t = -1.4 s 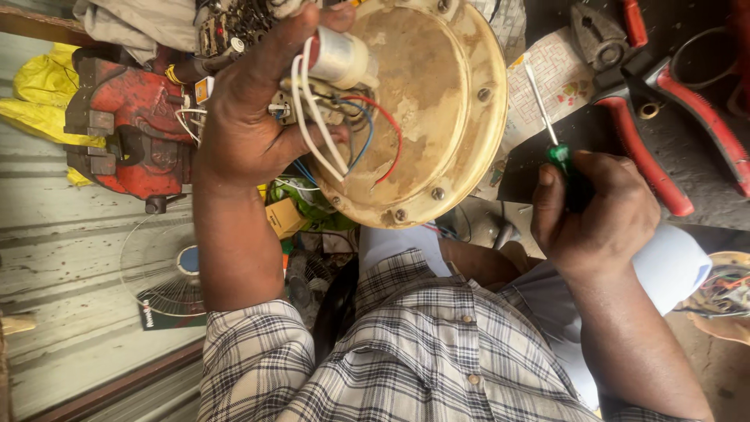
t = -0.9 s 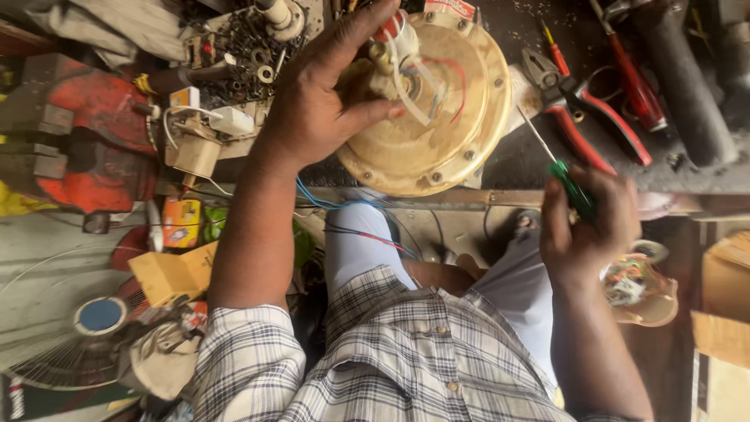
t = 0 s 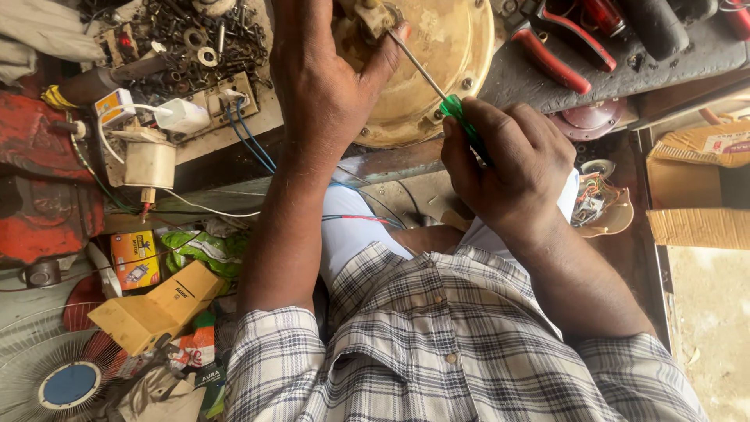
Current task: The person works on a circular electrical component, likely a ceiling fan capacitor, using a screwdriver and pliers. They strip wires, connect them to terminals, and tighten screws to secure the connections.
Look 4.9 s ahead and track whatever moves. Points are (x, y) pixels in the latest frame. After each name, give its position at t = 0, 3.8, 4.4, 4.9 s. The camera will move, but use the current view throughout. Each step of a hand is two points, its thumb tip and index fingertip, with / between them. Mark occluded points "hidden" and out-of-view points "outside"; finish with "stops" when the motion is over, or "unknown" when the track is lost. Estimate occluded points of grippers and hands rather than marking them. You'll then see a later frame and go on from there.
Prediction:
cream ceiling fan motor with capacitor and wires: (404, 56) hidden (390, 37) (390, 37)
green-handled screwdriver: (452, 108) (626, 102) (574, 133) (429, 100)
right hand: (451, 117)/(467, 105) (641, 119)/(627, 97) (512, 87)/(544, 56) (400, 46)/(363, 19)

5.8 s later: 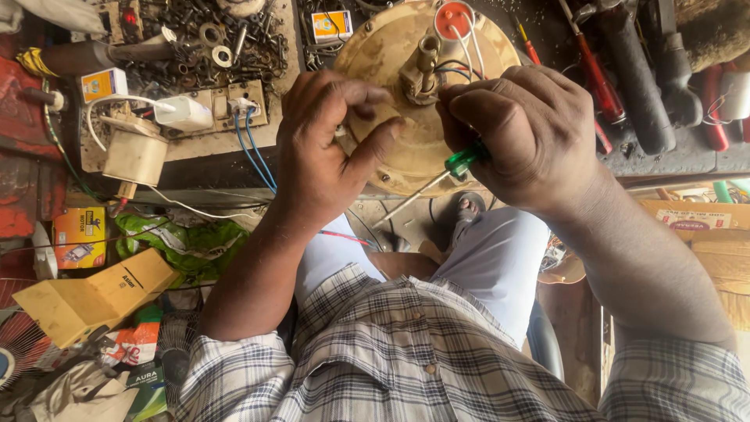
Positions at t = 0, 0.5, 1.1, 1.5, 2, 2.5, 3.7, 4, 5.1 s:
cream ceiling fan motor with capacitor and wires: (427, 98) (427, 98) (417, 102) (420, 103) (429, 108) (432, 113) (438, 113) (439, 113) hidden
green-handled screwdriver: (458, 164) (442, 156) (429, 142) (451, 137) (482, 124) (484, 132) (574, 246) (542, 268) (481, 177)
left hand: (403, 126)/(380, 103) (405, 116)/(386, 91) (409, 103)/(395, 74) (430, 96)/(407, 79) (434, 111)/(405, 41) (432, 124)/(511, 39) unknown
right hand: (446, 111)/(460, 100) (450, 111)/(453, 99) (439, 104)/(442, 88) (460, 84)/(469, 70) (461, 83)/(475, 71) (459, 103)/(470, 85) (535, 230)/(579, 206) (505, 249)/(540, 227) (476, 184)/(490, 179)

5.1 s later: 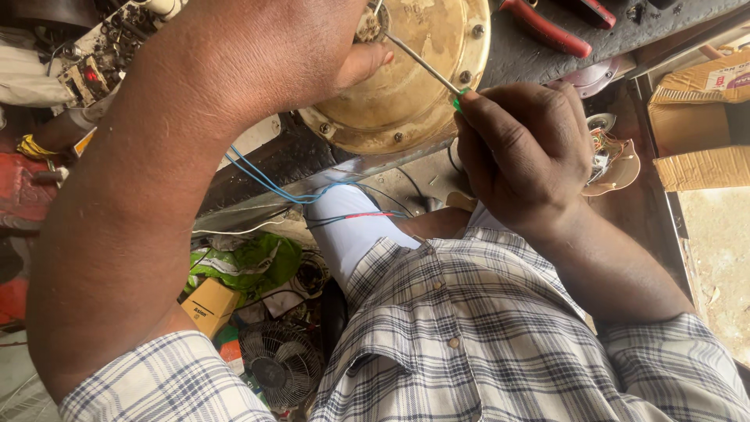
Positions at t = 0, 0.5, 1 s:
green-handled screwdriver: (462, 98) (454, 100) (466, 82)
right hand: (461, 108)/(469, 96) (454, 111)/(458, 94) (467, 96)/(477, 63)

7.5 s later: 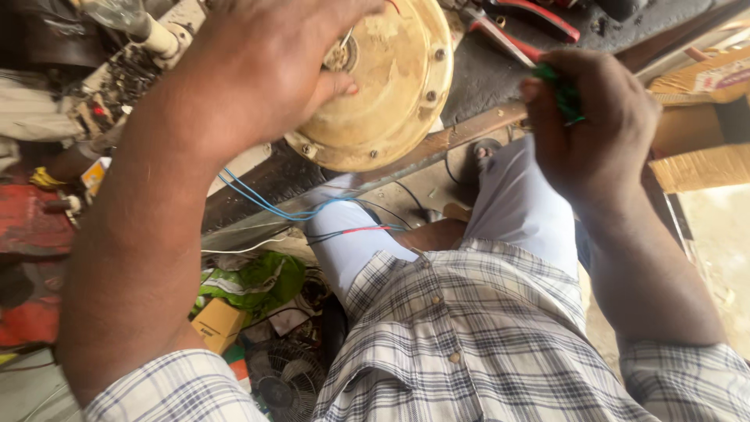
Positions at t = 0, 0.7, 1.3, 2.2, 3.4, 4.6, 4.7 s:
cream ceiling fan motor with capacitor and wires: (366, 77) (365, 46) (361, 48) (350, 72) stops
green-handled screwdriver: (545, 74) (523, 5) outside hidden hidden (459, 30) (459, 30)
left hand: (348, 86)/(365, 3) (340, 90)/(286, 16) (321, 88)/(292, 15) (349, 90)/(311, 50) (381, 99)/(346, 81) (374, 91)/(342, 70) (378, 93)/(352, 73)
right hand: (540, 81)/(551, 80) (527, 27)/(532, 14) (532, 36)/outside (447, 15)/(419, 4) (399, 66)/(394, 56) (404, 52)/(397, 45) (406, 53)/(397, 43)

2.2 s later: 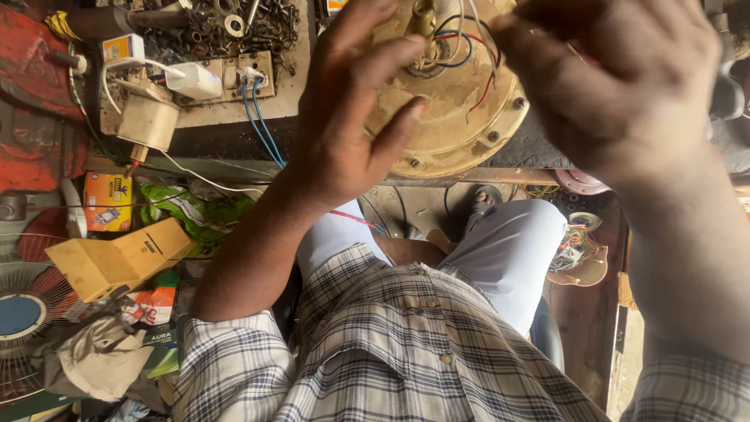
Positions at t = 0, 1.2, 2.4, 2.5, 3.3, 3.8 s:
left hand: (422, 98)/(411, 45) (447, 122)/(425, 89) (449, 114)/(432, 80) (453, 118)/(440, 87) (462, 113)/(440, 82) (430, 89)/(385, 16)
right hand: (554, 78)/(538, 56) (484, 102)/(485, 91) (497, 92)/(496, 83) (499, 93)/(497, 81) (496, 94)/(495, 79) (501, 101)/(501, 80)

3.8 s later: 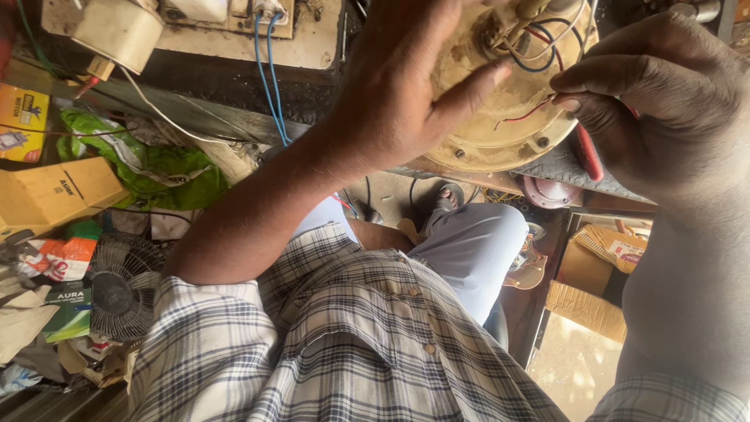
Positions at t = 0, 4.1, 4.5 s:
right hand: (554, 107)/(563, 86) (524, 126)/(530, 115) (501, 161)/(511, 143)

